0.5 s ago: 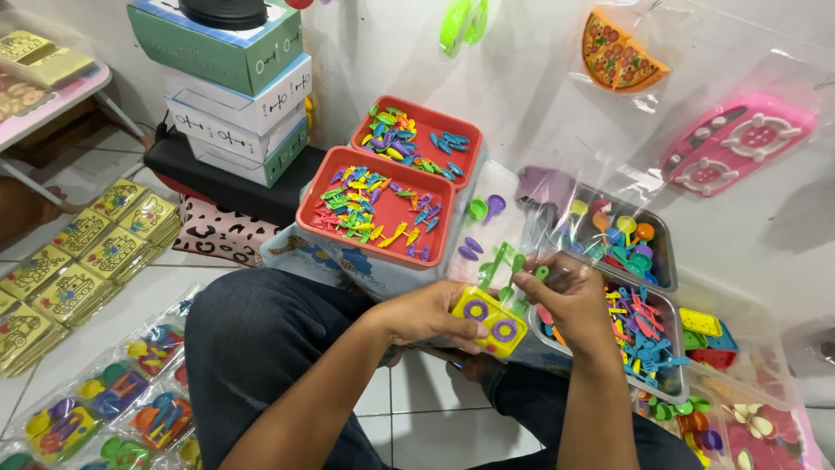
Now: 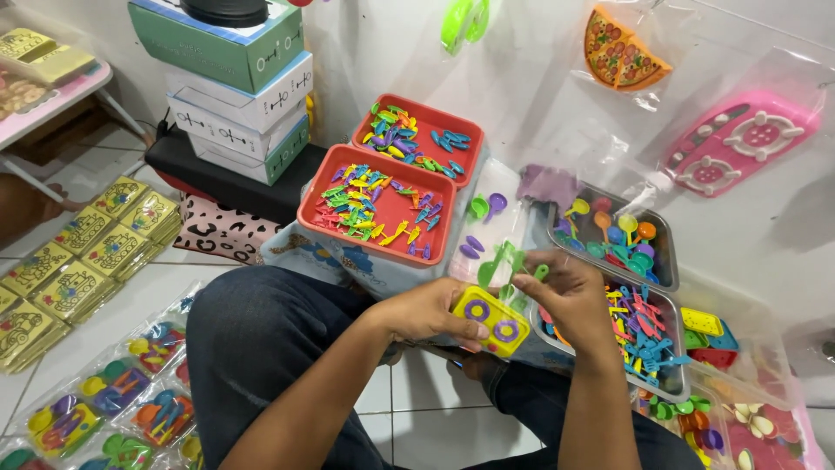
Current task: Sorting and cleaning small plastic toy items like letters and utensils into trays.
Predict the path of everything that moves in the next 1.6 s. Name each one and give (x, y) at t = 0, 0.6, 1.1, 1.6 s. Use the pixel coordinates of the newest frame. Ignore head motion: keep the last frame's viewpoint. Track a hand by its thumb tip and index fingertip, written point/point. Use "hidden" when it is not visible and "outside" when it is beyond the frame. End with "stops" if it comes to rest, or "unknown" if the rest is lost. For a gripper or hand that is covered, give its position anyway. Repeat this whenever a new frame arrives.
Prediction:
green toy spoon: (523, 283) (503, 276) (498, 277) (507, 286)
left hand: (482, 336)/(493, 318) (485, 342)/(499, 317) (485, 338)/(501, 309) (483, 329)/(497, 297)

